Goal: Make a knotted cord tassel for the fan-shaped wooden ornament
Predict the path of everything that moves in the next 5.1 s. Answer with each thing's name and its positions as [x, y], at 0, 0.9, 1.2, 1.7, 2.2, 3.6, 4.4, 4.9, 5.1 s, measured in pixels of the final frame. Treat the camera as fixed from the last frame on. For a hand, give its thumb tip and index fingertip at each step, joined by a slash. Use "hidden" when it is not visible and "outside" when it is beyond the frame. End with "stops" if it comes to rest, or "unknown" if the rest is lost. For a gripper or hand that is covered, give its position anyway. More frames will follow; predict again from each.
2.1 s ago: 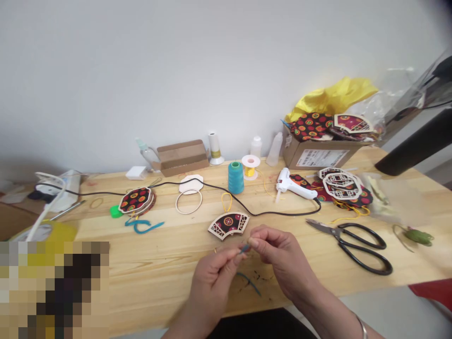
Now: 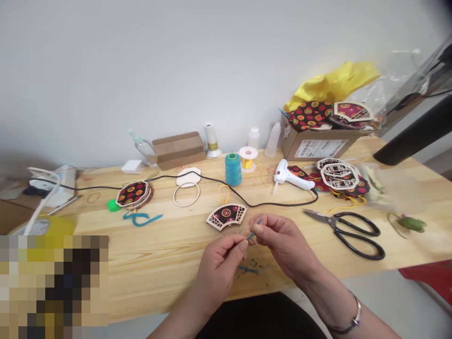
teal cord bundle: [251, 234] [274, 225] [259, 247] [250, 260] [244, 264] [237, 273] [215, 276] [211, 277] [214, 280]
left hand: [247, 241]/[252, 251] [247, 251]/[259, 265] [260, 256]/[263, 291] [251, 240]/[254, 250] [244, 232]/[241, 240] [231, 229]/[234, 232] [203, 227]/[209, 232] stops
right hand: [253, 226]/[255, 233] [289, 221]/[292, 230] [268, 294]/[263, 313] outside outside [261, 316]/[254, 318] [242, 150]/[227, 172] [317, 17]/[262, 62] [349, 34]/[304, 77]

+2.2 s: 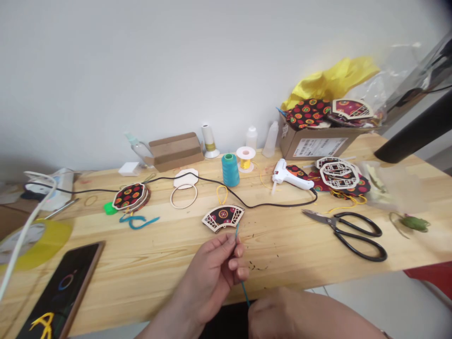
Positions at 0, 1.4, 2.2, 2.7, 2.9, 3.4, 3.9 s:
teal cord bundle: [240, 268] [233, 278] [209, 282] [205, 283] [208, 286] [217, 238] [220, 242]
black-handled scissors: [340, 229] [340, 229] [340, 229] [340, 229] [340, 229] [337, 228] [300, 268]
left hand: [240, 235]/[237, 243] [227, 232]/[231, 235] [197, 231]/[204, 236] [195, 231]/[201, 236] [197, 232]/[205, 237] [217, 238]/[223, 243] [219, 240]/[225, 245]
right hand: outside [258, 322]/[251, 325] [237, 150]/[222, 174] [309, 10]/[254, 59] [344, 26]/[299, 74] [358, 241]/[342, 231] [307, 302]/[291, 275]

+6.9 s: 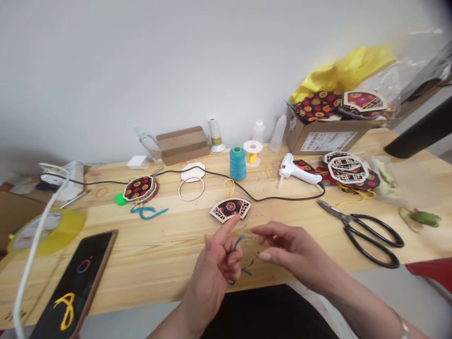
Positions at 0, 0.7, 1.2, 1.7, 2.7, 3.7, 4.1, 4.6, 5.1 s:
teal cord bundle: [237, 244] [245, 253] [244, 251] [238, 238] [226, 220] [235, 241] [235, 241] [234, 246] [238, 258]
thin gold thread: hidden hidden hidden [247, 228] [243, 218] hidden hidden hidden hidden
left hand: [209, 230]/[238, 216] [217, 239]/[238, 218] [246, 248]/[252, 240] [237, 243]/[240, 255] [230, 224]/[233, 232] [239, 216]/[243, 214] [239, 216]/[243, 214] [239, 217]/[241, 213] [250, 225]/[256, 224]
right hand: [258, 252]/[252, 233] [239, 254]/[244, 261] [250, 239]/[253, 254] [254, 225]/[251, 230] [255, 209]/[259, 217] [245, 220]/[244, 231] [246, 221]/[244, 231] [252, 216]/[245, 211] [246, 218]/[252, 228]

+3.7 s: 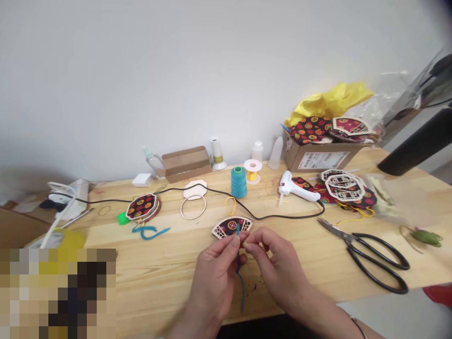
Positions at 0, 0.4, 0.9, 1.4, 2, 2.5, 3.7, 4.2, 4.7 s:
teal cord bundle: [239, 264] [239, 264] [238, 269] [242, 282] [258, 240] [254, 245] [246, 279] [242, 295] [244, 244]
left hand: [242, 237]/[246, 234] [242, 237]/[245, 234] [242, 238]/[244, 234] [253, 247]/[259, 245] [250, 248]/[260, 248] [256, 259]/[275, 281] [248, 242]/[252, 246] [248, 243]/[250, 248] [245, 244]/[247, 253]
right hand: [248, 241]/[247, 253] [249, 242]/[247, 253] [255, 237]/[248, 231] [249, 240]/[255, 249] [271, 224]/[275, 236] [267, 250]/[270, 264] unknown

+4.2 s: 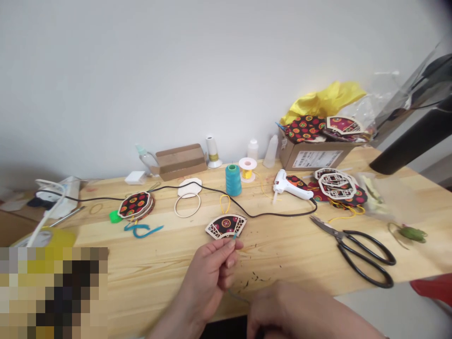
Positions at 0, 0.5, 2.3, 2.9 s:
teal cord bundle: [233, 292] [235, 242] hidden [236, 248]
thin gold thread: hidden hidden [246, 117] [247, 247]
right hand: [266, 337]/outside [247, 239]/[230, 227] [246, 77]/[247, 77] [253, 239]/[266, 261]

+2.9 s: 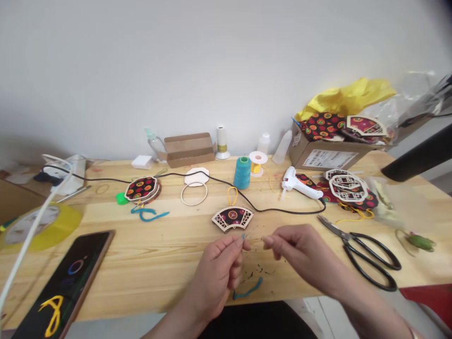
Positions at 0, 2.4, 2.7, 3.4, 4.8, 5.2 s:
teal cord bundle: [244, 239] [250, 290] stops
black-handled scissors: [355, 245] [355, 245] [355, 245] hidden [294, 280] [293, 277]
left hand: [245, 238]/[248, 250] [251, 239]/[257, 249] [251, 237]/[256, 246] [251, 240]/[256, 250] [250, 248]/[258, 256] [250, 249]/[258, 258]

